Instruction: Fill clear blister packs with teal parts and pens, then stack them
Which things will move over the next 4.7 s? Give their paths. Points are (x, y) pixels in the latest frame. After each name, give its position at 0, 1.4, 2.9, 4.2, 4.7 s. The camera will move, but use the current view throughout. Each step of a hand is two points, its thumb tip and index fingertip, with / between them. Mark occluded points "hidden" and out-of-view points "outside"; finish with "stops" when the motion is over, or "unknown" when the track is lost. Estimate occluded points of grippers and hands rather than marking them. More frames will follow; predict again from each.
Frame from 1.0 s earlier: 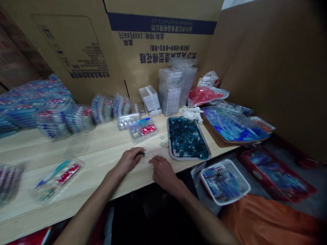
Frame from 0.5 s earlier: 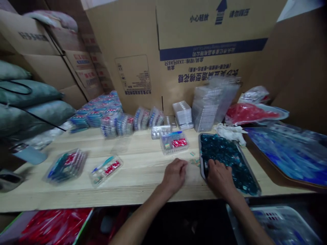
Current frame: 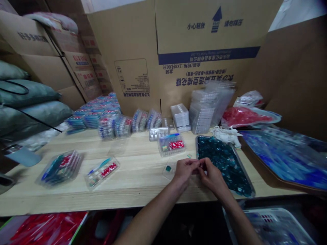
small teal square part: (200, 164) (186, 163) (177, 161) (177, 167) (177, 167)
left hand: (202, 162)/(202, 163) (187, 163)/(186, 159) (177, 161)/(175, 157) (200, 159)/(200, 157) (200, 164)/(200, 163)
right hand: (199, 167)/(198, 165) (187, 165)/(186, 165) (188, 164)/(185, 158) (209, 163)/(208, 160) (200, 164)/(200, 167)

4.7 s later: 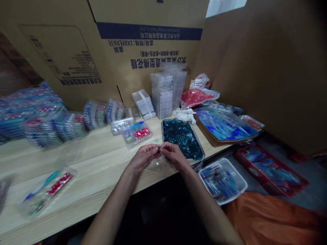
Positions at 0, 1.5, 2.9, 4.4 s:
small teal square part: (159, 148) (147, 161) hidden hidden
left hand: (159, 149)/(161, 148) (146, 160)/(150, 160) (164, 144)/(162, 145) (151, 163)/(159, 162)
right hand: (160, 149)/(162, 151) (178, 143)/(174, 144) (162, 147)/(163, 147) (184, 143)/(182, 144)

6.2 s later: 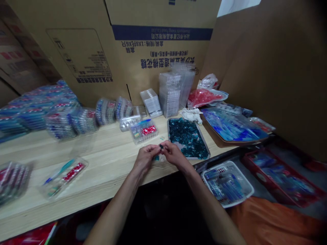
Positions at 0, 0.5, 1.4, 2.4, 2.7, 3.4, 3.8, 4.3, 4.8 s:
clear blister tray with a row of pockets: (156, 161) (156, 161) (156, 161) (156, 161) (156, 161) (156, 161) (155, 156) (151, 158) (150, 157)
small teal square part: (161, 146) (158, 147) (157, 147) (157, 152) (157, 150) (156, 150) (157, 154) (159, 157) (160, 160)
left hand: (162, 148)/(161, 148) (161, 148)/(158, 150) (159, 147)/(156, 150) (158, 152)/(150, 150) (161, 153)/(159, 148) (157, 151)/(157, 149) (163, 157)/(165, 158) (153, 166)/(164, 156) (134, 140)/(139, 135)
right hand: (162, 150)/(160, 148) (158, 151)/(156, 149) (157, 149)/(158, 150) (160, 153)/(161, 155) (159, 151)/(163, 154) (171, 150)/(169, 152) (169, 168)/(164, 167) (170, 168)/(165, 168) (166, 156)/(161, 153)

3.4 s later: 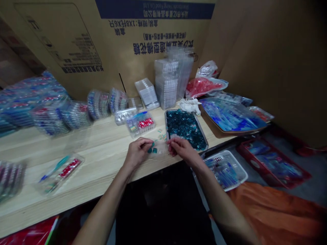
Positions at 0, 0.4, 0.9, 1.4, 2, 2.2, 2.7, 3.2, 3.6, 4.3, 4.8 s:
clear blister tray with a row of pockets: (155, 151) (152, 150) (149, 152) stops
clear blister pack with pen and red beads: (141, 122) (141, 122) (141, 122) (141, 122) (141, 125) (140, 123) (141, 123) (108, 160) (106, 166) (109, 163) (109, 164)
small teal square part: (153, 144) (155, 148) (157, 151) (159, 155) stops
left hand: (154, 145)/(154, 143) (161, 150)/(163, 151) (151, 159)/(161, 150) (130, 134)/(135, 129) (128, 132)/(133, 131) (127, 130)/(131, 129) (129, 128)/(129, 125) (89, 174)/(86, 171) (85, 185)/(91, 183) (87, 177)/(90, 177) (87, 179)/(85, 185)
right hand: (168, 144)/(167, 146) (167, 161)/(162, 160) (168, 161)/(162, 161) (164, 149)/(159, 146) (160, 147)/(154, 147) (161, 134)/(156, 134) unknown

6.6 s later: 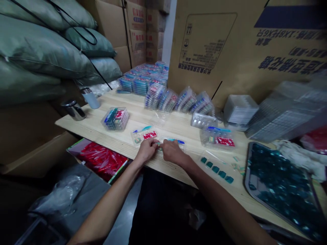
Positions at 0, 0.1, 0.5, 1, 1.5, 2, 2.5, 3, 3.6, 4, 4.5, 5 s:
small pale green packet: (158, 145) (159, 145) (158, 143) (160, 143) (158, 146) (156, 143) (159, 140) (159, 141) (160, 139) (162, 142) (165, 146) (165, 146)
left hand: (158, 145)/(160, 144) (158, 145)/(159, 144) (158, 143)/(157, 140) (161, 140)/(160, 138) (159, 146)/(159, 144) (157, 143)/(155, 139) (158, 143)/(157, 137) (160, 144)/(160, 137) (162, 139)/(160, 135) (159, 145)/(164, 148) (156, 140)/(162, 141) (160, 146)/(167, 144)
right hand: (165, 152)/(161, 150) (164, 151)/(161, 150) (164, 150)/(162, 147) (164, 141)/(160, 140) (164, 153)/(161, 149) (165, 143)/(162, 143) (162, 143)/(158, 144) (164, 143)/(161, 145) (174, 152)/(167, 148) (174, 155)/(169, 155) (174, 155)/(167, 151) (181, 157)/(174, 147)

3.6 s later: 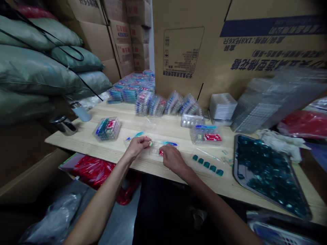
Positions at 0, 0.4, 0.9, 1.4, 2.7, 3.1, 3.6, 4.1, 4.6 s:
clear blister tray with a row of pockets: (207, 163) (207, 163) (207, 163) (207, 163) (193, 148) (161, 134) (167, 144) stops
small teal square part: (195, 157) (195, 157) (195, 157) (195, 157) hidden (162, 145) (158, 151) hidden hidden
small teal square part: (201, 161) (201, 161) (201, 161) (201, 161) hidden (161, 140) (162, 149) (161, 143) (163, 137)
small teal square part: (206, 165) (206, 165) (206, 165) (206, 165) hidden (161, 134) (167, 147) (167, 144) (167, 138)
small teal square part: (213, 168) (213, 168) (213, 168) (213, 168) hidden (161, 128) (172, 143) (171, 145) (172, 138)
small teal square part: (220, 172) (220, 172) (220, 172) (220, 172) hidden (160, 122) (176, 141) hidden hidden
small pale green packet: (151, 144) (153, 146) (157, 149) stops
left hand: (153, 143)/(151, 140) (152, 149)/(157, 152) (148, 145)/(154, 145) (153, 150)/(159, 148) (188, 154)/(194, 144) (163, 131)/(159, 127) (172, 146)/(175, 138) (157, 142)/(157, 137) (173, 159)/(173, 146)
right hand: (166, 154)/(159, 151) (167, 157)/(162, 158) (166, 157)/(160, 155) (172, 158)/(166, 149) (207, 155)/(193, 142) (182, 137)/(185, 128) (176, 137)/(172, 125) (177, 144)/(175, 139) (180, 145)/(178, 137)

